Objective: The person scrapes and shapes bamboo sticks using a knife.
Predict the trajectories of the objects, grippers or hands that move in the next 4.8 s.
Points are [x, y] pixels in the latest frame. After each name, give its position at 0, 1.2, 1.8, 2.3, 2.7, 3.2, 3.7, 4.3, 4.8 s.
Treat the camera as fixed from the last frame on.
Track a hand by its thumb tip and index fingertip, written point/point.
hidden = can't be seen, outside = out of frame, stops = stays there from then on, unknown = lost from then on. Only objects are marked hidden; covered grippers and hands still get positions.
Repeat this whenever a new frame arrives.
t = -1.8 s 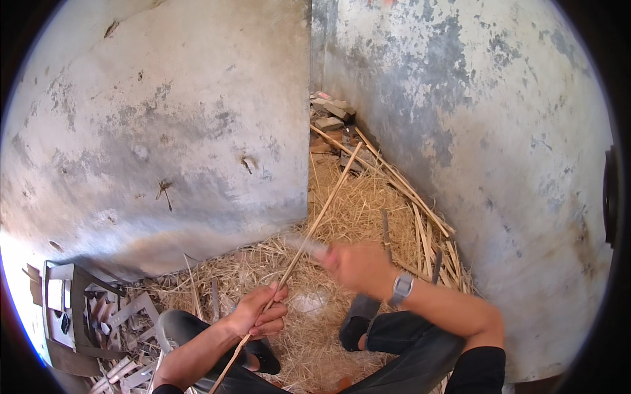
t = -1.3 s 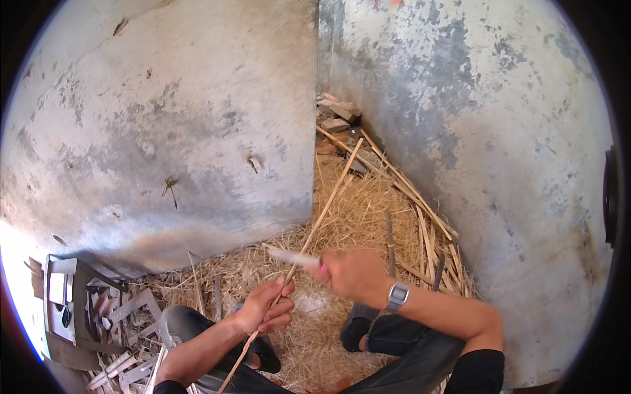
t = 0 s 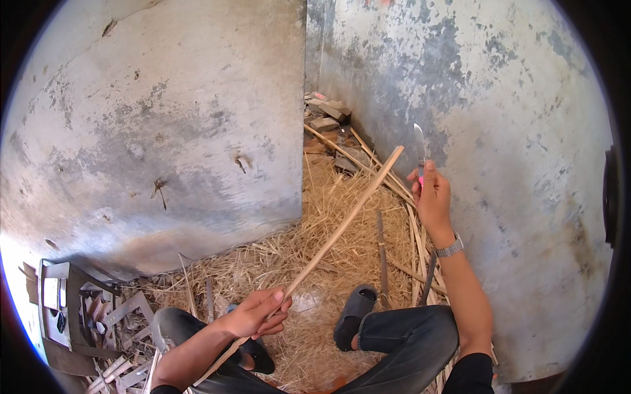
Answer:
long flat bamboo stick: [310, 268] [295, 270] [285, 273] [326, 253] [348, 216] [347, 218] [344, 199] [334, 201] [330, 197]
small knife with pink handle: [421, 166] [350, 177] [341, 202] [374, 179] [412, 167] [348, 210] [340, 203] [358, 190] [318, 226]
left hand: [280, 289]/[283, 312] [274, 285]/[272, 308] [272, 277]/[273, 295] [290, 295]/[314, 304] [264, 285]/[266, 259] [277, 285]/[280, 267] [277, 278]/[278, 261] [276, 281]/[278, 266] [279, 275]/[281, 258]
right hand: [426, 164]/[411, 180] [334, 252]/[314, 230] [328, 210]/[334, 182] [355, 188]/[363, 160] [412, 173]/[415, 152] [354, 214]/[346, 205] [358, 204]/[351, 182] [367, 196]/[365, 173] [359, 183]/[353, 168]

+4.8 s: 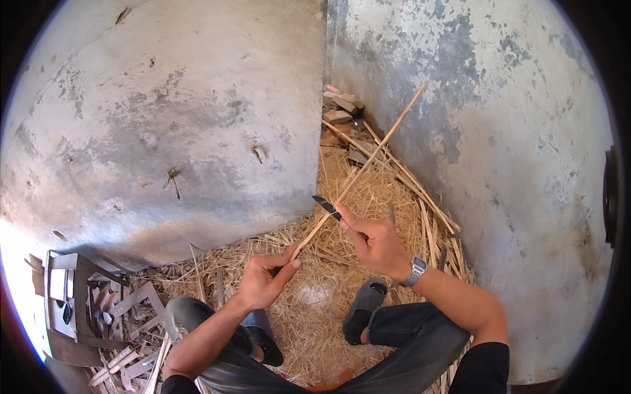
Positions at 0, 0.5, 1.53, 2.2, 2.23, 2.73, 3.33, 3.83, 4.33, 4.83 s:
long flat bamboo stick: [349, 188] [336, 177] [334, 190] [331, 191] [331, 190] [326, 190] [331, 199] [324, 196] [331, 190] [354, 191]
small knife with pink handle: [337, 217] [315, 240] [333, 213] [336, 182] [324, 213] [328, 193] [298, 244] [311, 227] [379, 185] [362, 195]
left hand: [297, 266]/[298, 248] [297, 261]/[300, 248] [297, 264]/[308, 253] [301, 262]/[311, 263] [302, 262]/[311, 262] [303, 264]/[300, 246] [304, 259]/[309, 251] [293, 256]/[306, 263] [287, 252]/[312, 255] [309, 267]/[320, 266]
right hand: [380, 174]/[374, 159] [335, 238]/[327, 231] [350, 215]/[344, 206] [336, 214]/[327, 191] [333, 219]/[323, 195] [335, 217]/[327, 199] [320, 240]/[310, 232] [327, 224]/[314, 203] [352, 198]/[377, 155] [341, 207]/[348, 178]

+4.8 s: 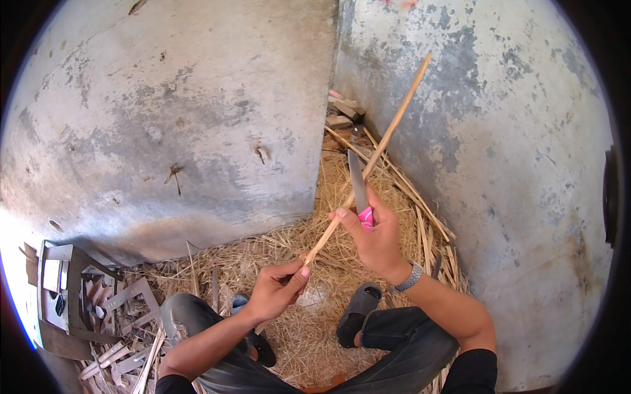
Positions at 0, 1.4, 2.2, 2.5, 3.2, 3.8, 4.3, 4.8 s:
long flat bamboo stick: [353, 196] [331, 222] [322, 215] [325, 207] [349, 216] [351, 224] [350, 216] [337, 214]
small knife with pink handle: [362, 200] [336, 210] [320, 223] [338, 207] [386, 194] [392, 197] [387, 184] [368, 183]
left hand: [306, 269]/[317, 268] [296, 267]/[311, 248] [285, 254]/[309, 244] [281, 255]/[308, 245] [292, 272]/[316, 260] [295, 289]/[308, 265] [296, 280]/[313, 255] [291, 275]/[303, 249]
right hand: [341, 210]/[348, 183] [346, 212]/[345, 219] [321, 241]/[324, 250] [332, 226]/[328, 237] [361, 199]/[356, 205] [406, 192]/[404, 204] [395, 193]/[391, 212] [361, 202]/[360, 216]

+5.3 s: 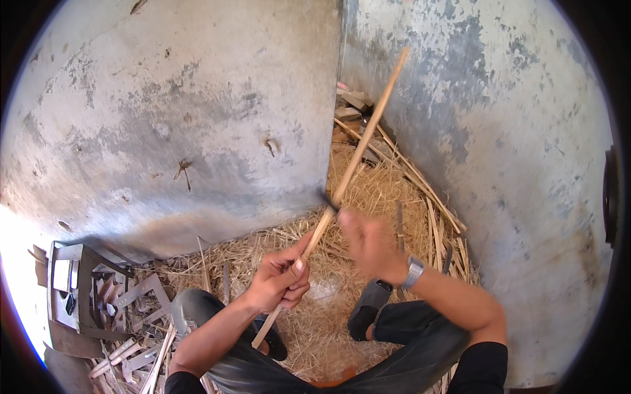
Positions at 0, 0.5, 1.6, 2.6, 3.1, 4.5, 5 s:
long flat bamboo stick: [336, 200] [331, 200] [374, 193] [361, 195] [377, 202] [353, 196] [351, 208]
small knife with pink handle: [336, 209] [338, 206] [372, 201] [375, 200] [412, 183] [372, 201] [352, 219]
left hand: [304, 263]/[317, 233] [300, 252]/[313, 227] [267, 226]/[260, 204] [301, 258]/[324, 256] [303, 267]/[330, 274] [309, 272]/[323, 245] [309, 274]/[324, 245]
right hand: [338, 227]/[334, 233] [333, 227]/[332, 232] [352, 211]/[353, 222] [355, 209]/[352, 217] [395, 181]/[386, 194] [383, 203]/[383, 222] [367, 215]/[370, 231]

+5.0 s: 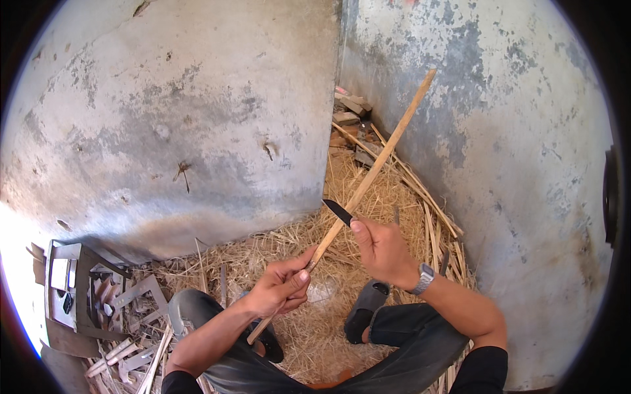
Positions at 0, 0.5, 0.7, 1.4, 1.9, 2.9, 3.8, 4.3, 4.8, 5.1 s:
long flat bamboo stick: [348, 210] [347, 214] [351, 207] [343, 192] [349, 220] [324, 227] [307, 232] [300, 249] [300, 270] [305, 260]
small knife with pink handle: [349, 221] [347, 214] [327, 243] [345, 206] [393, 186] [340, 241] [337, 230] [358, 190] [360, 205] [442, 168]
left hand: [306, 275]/[321, 247] [306, 277]/[320, 248] [307, 271]/[323, 244] [298, 269]/[316, 237] [305, 273]/[326, 256] [304, 269]/[316, 240] [286, 284]/[297, 253] [277, 304]/[286, 273] [264, 326]/[277, 300] [258, 325]/[276, 301]
right hand: [364, 217]/[367, 233] [361, 215]/[361, 230] [349, 229]/[350, 238] [339, 228]/[343, 237] [363, 192]/[366, 200] [328, 258]/[342, 256] [324, 250]/[337, 252] [341, 222]/[346, 229] [371, 185]/[381, 196] [430, 163]/[421, 185]

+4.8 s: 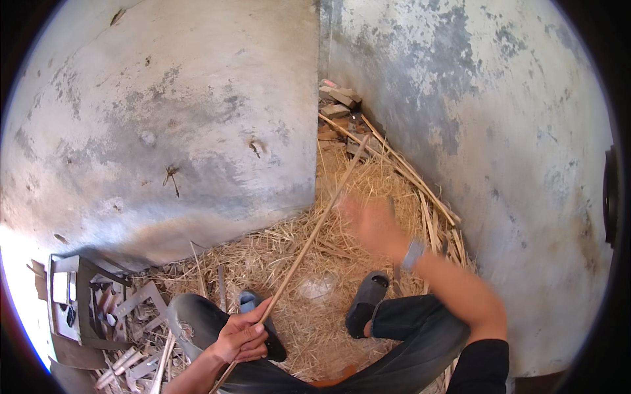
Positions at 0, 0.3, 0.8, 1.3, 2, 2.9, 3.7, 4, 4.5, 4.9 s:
long flat bamboo stick: [294, 268] [298, 258] [241, 175] [241, 191] [293, 171] [305, 206] [299, 226] [298, 222] [291, 224] [277, 228]
small knife with pink handle: [341, 199] [430, 154] [370, 238] [353, 235] [385, 274] [381, 284] hidden hidden hidden hidden
long dark machete: [448, 259] [448, 259] [448, 259] [448, 259] [448, 259] hidden [321, 277] [348, 261] [343, 252] [346, 249]
left hand: [261, 327]/[273, 300] [254, 326]/[271, 301] [265, 182]/[283, 182] [216, 169]/[222, 144] [318, 208]/[314, 207] [302, 167]/[307, 175] [274, 171]/[285, 193] [280, 171]/[292, 193] [270, 179]/[285, 198] [249, 191]/[267, 208]
right hand: [362, 178]/[374, 188] [423, 152]/[414, 175] [328, 246]/[330, 227] [331, 246]/[323, 252] [398, 265]/[405, 263] [459, 280]/[460, 289] [320, 304]/[324, 313] [328, 297]/[330, 307] [328, 296]/[330, 309] [329, 300]/[330, 312]

